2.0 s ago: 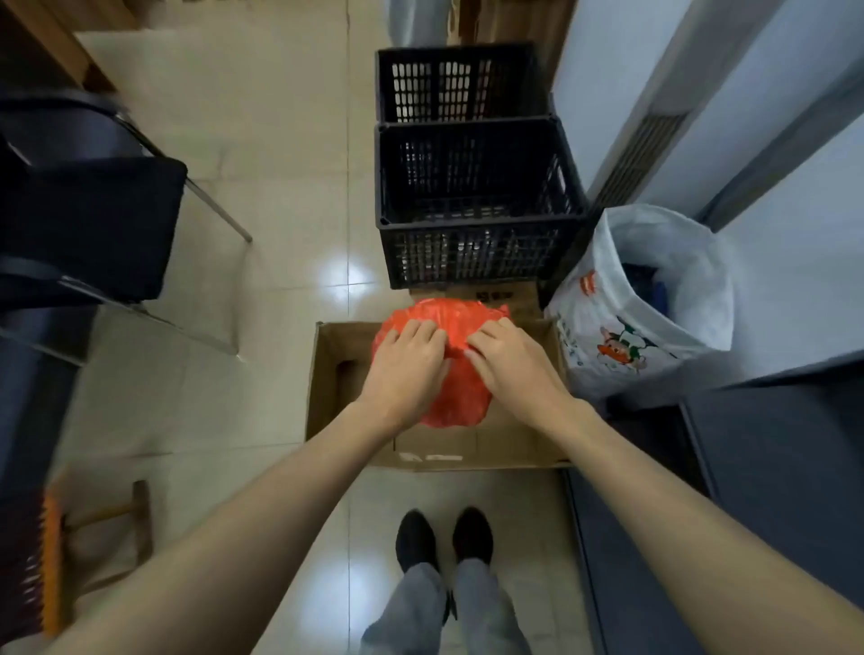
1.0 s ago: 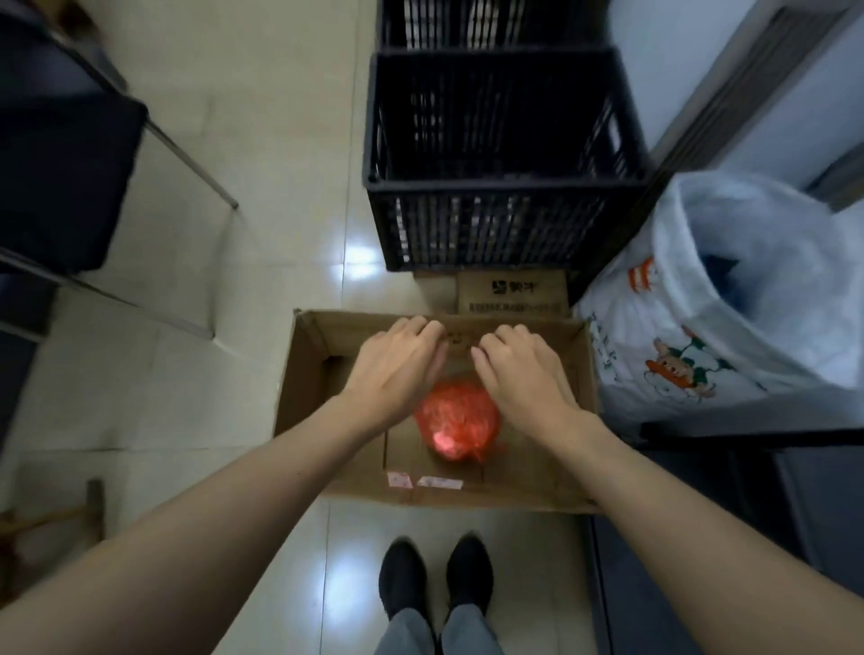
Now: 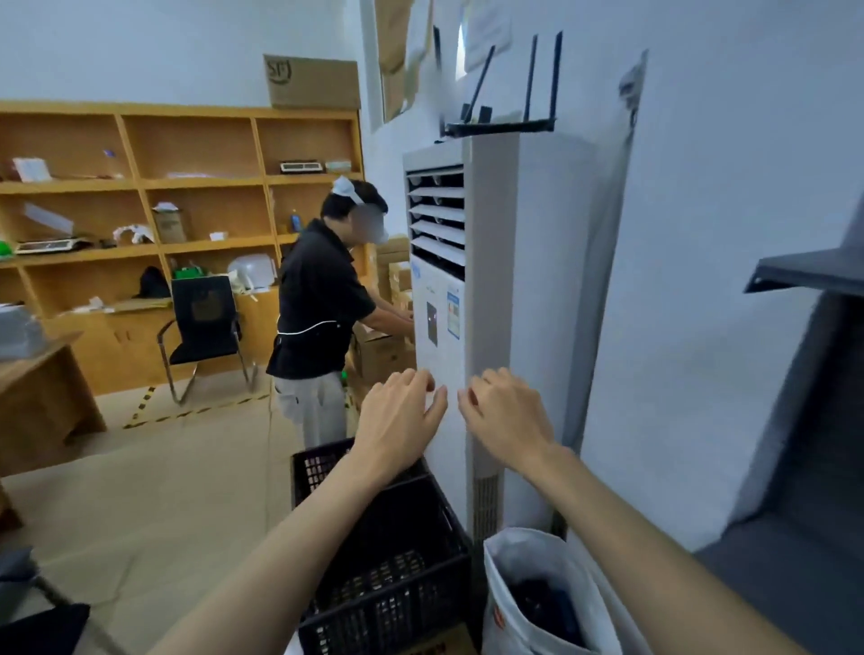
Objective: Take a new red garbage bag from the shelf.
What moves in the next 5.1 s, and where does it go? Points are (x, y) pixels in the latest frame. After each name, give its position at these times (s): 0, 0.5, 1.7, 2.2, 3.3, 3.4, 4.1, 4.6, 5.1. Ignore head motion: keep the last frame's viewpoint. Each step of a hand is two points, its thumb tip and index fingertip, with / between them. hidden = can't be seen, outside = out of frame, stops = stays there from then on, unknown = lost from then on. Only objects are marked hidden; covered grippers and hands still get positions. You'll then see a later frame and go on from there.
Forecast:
left hand: (442, 383)/(427, 397) (767, 468)/(721, 471) unknown
right hand: (466, 385)/(477, 404) outside unknown

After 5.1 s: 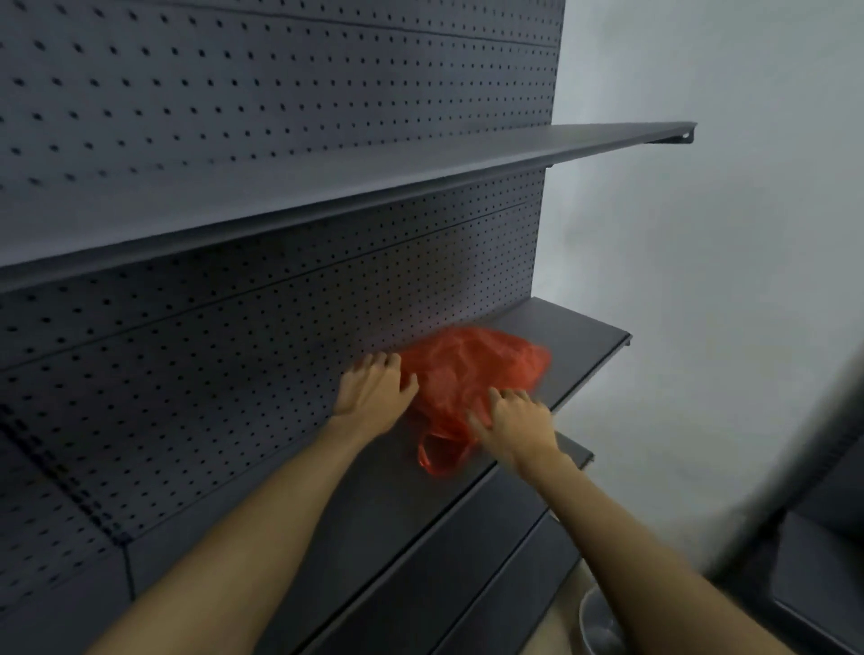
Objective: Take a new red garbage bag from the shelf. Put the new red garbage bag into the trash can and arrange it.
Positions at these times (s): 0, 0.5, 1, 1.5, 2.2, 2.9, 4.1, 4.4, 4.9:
empty red plastic bag: (466, 378) (463, 381) (521, 387) (674, 411) (690, 533) (636, 635) (619, 634) (618, 628) (633, 633)
left hand: (412, 372)/(391, 372) (390, 378)/(374, 353) (452, 375)/(465, 360) (631, 396)/(632, 368) (666, 500)/(663, 485) (610, 587)/(614, 588) (598, 590)/(592, 579) (595, 589)/(589, 575) (615, 621)/(621, 619)
right hand: (466, 407)/(490, 404) (463, 431)/(470, 405) (582, 421)/(581, 409) (746, 429)/(743, 453) (784, 560)/(769, 544) (696, 639)/(684, 627) (662, 631)/(663, 634) (652, 627)/(656, 629) (659, 626)/(668, 632)

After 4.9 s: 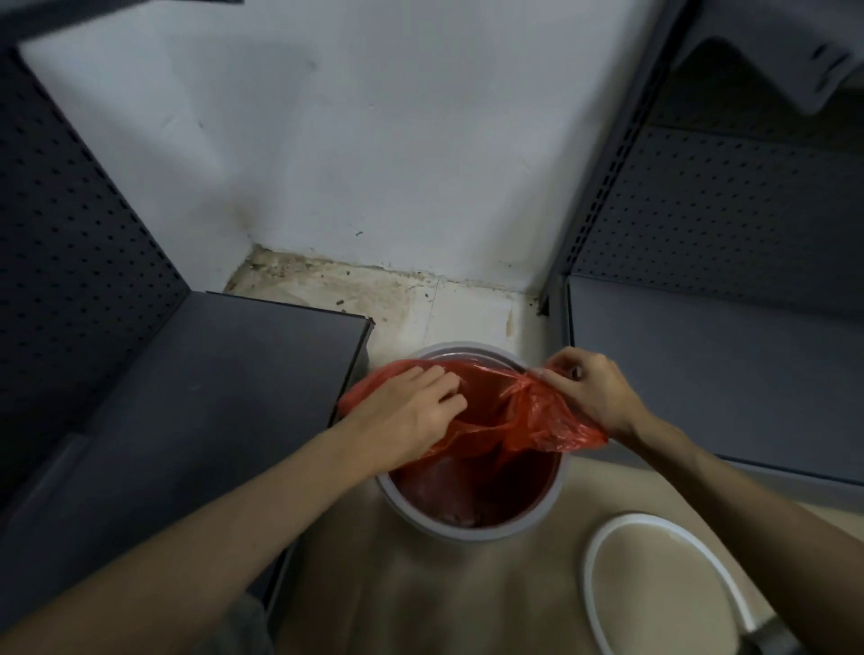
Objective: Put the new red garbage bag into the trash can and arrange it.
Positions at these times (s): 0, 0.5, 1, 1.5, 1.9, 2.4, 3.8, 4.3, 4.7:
empty red plastic bag: (483, 412) (478, 418) (467, 400) (463, 405) (459, 410) (463, 434) (458, 386) stops
gray trash can: (468, 452) (468, 452) (468, 452) (468, 452) (466, 453) (469, 463) (461, 432) (456, 432) (454, 432)
left hand: (448, 418)/(459, 404) (463, 437)/(455, 350) (447, 416)/(435, 339) (447, 418)/(426, 363) (425, 439)/(409, 375) (429, 524)/(422, 378) (393, 457)/(374, 450) (383, 467)/(376, 458) (391, 476)/(380, 480)
right hand: (531, 370)/(544, 374) (493, 345)/(486, 344) (526, 405)/(530, 364) (521, 410)/(520, 376) (530, 427)/(540, 384) (535, 511)/(530, 389) (541, 465)/(535, 436) (552, 473)/(549, 464) (545, 471)/(539, 468)

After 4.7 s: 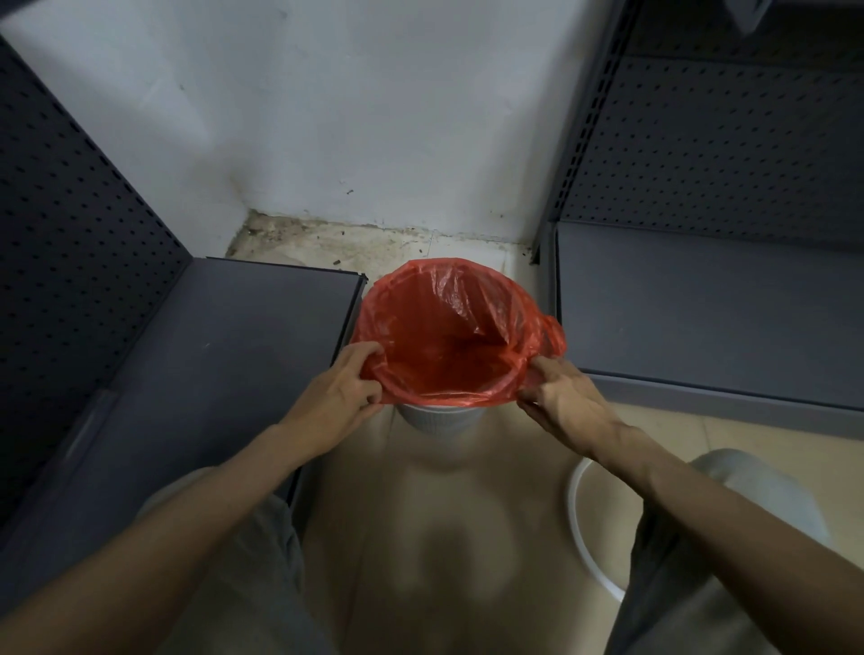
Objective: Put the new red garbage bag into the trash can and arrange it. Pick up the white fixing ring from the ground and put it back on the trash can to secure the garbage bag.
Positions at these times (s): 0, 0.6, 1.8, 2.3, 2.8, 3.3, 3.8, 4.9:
white fixing ring: (616, 529) (616, 529) (616, 529) (616, 529) (616, 529) (653, 529) (649, 529) (472, 310)
left hand: (382, 412)/(372, 415) (392, 374)/(378, 397) (397, 343)/(375, 297) (401, 303)/(375, 297) (602, 351)/(583, 352) (617, 467)/(592, 453) (592, 468)/(587, 458) (385, 281)/(378, 282)
right hand: (521, 402)/(518, 400) (505, 371)/(510, 394) (497, 329)/(516, 319) (530, 311)/(538, 324) (683, 383)/(677, 399) (720, 534)/(740, 552) (720, 575)/(734, 578) (557, 290)/(567, 288)

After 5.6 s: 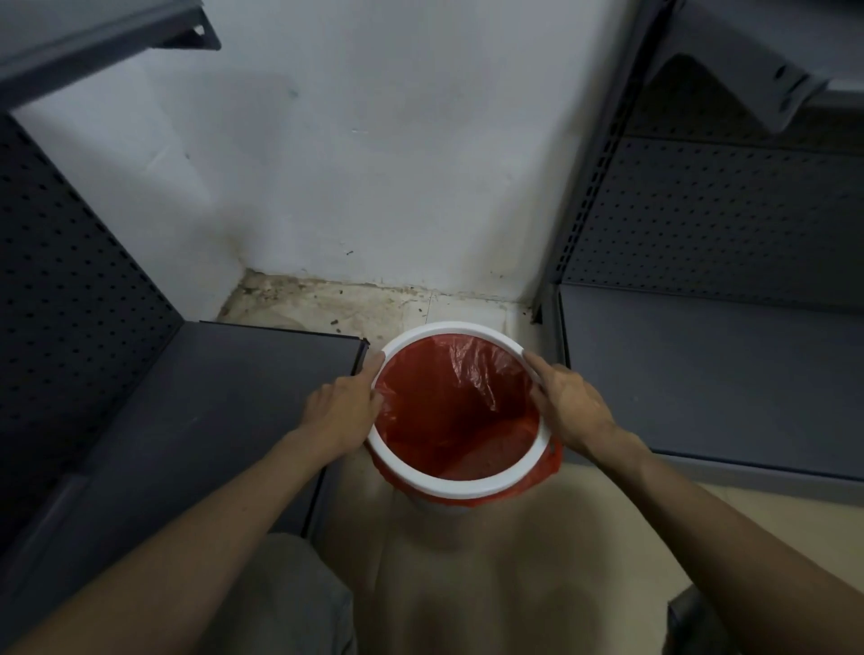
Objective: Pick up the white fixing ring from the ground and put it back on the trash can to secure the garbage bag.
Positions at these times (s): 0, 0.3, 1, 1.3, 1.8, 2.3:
left hand: (384, 382)/(385, 340) (383, 384)/(386, 345) (418, 460)/(370, 382) (418, 467)/(373, 390) (392, 410)/(391, 347) (393, 392)/(385, 357)
right hand: (530, 381)/(522, 346) (531, 381)/(522, 348) (501, 460)/(526, 389) (502, 464)/(539, 383) (534, 387)/(527, 353) (535, 384)/(531, 360)

